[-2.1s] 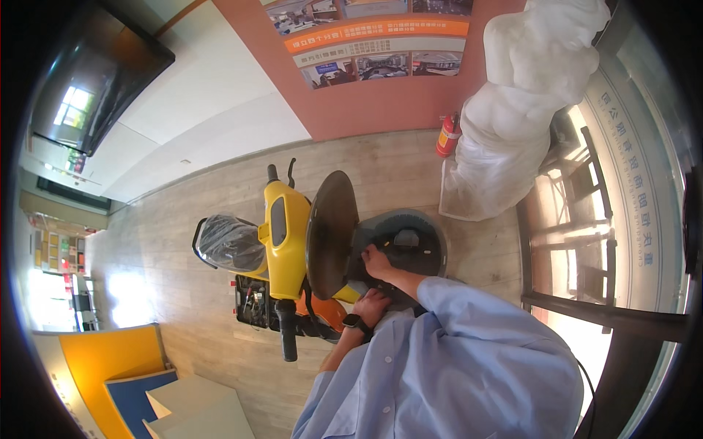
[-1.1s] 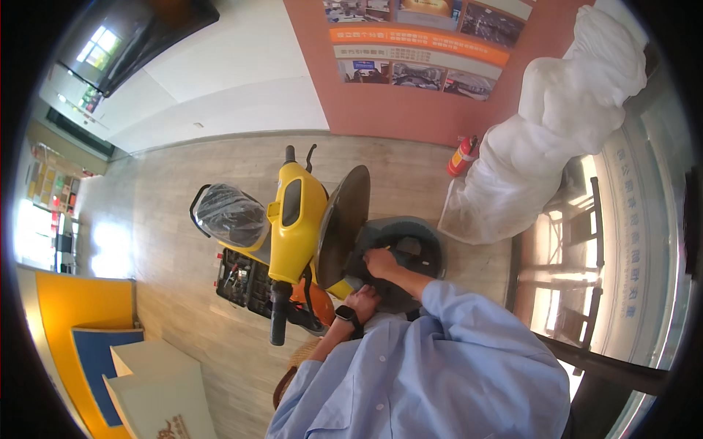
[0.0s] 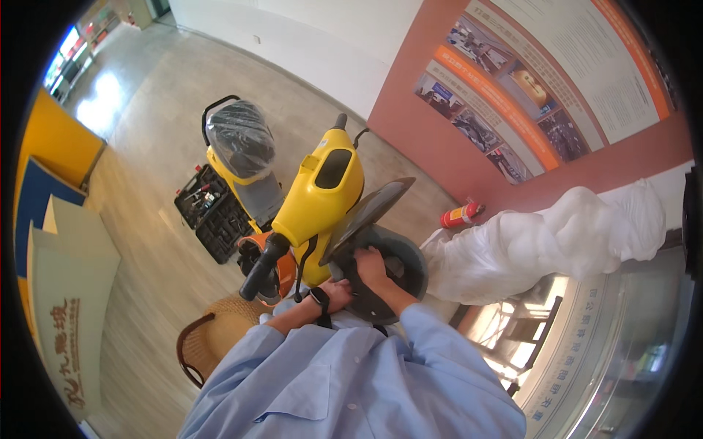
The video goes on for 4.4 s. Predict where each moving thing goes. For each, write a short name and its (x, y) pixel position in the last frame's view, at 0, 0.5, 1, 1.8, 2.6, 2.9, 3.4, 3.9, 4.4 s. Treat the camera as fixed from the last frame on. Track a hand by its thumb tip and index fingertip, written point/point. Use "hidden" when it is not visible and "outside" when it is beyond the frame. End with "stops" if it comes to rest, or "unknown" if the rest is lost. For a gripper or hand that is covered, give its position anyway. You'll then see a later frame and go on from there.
gray plastic scooter basket with dark hinged lid: (380, 248) (382, 251) (381, 250) (384, 250) (373, 258) (367, 255) (371, 256) (369, 260) (366, 262)
left hand: (343, 302)/(345, 300) (344, 302)/(346, 299) (342, 304)/(343, 301) (343, 303)/(344, 301) (343, 303)/(344, 301) (341, 304)/(343, 301) (337, 304)/(340, 303) (330, 304)/(339, 302) (336, 292)/(335, 288)
right hand: (357, 256)/(358, 258) (358, 254)/(360, 258) (355, 249)/(359, 254) (354, 248)/(360, 253) (387, 257)/(387, 255) (381, 257)/(378, 253) (369, 274)/(375, 271) (410, 284)/(422, 283) (406, 287)/(415, 286)

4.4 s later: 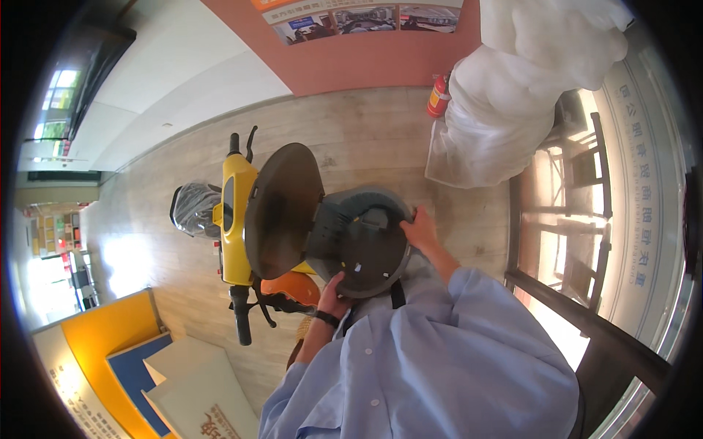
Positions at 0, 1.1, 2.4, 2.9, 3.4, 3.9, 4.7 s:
right hand: (404, 223)/(415, 214) (351, 242)/(350, 241) (349, 236)/(348, 235) stops

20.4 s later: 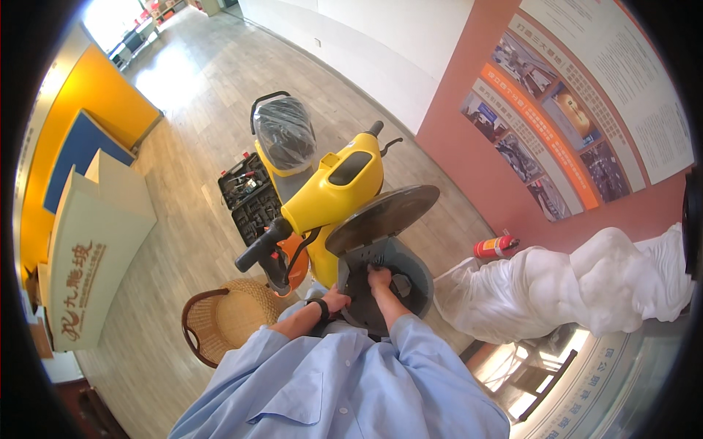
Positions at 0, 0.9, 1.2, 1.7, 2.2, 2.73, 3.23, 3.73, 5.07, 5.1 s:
right hand: (368, 266)/(374, 269) (364, 266)/(372, 266) (369, 266)/(374, 267) (370, 268)/(372, 269) (368, 273)/(375, 270) (383, 271)/(389, 270) (363, 270)/(365, 268) stops

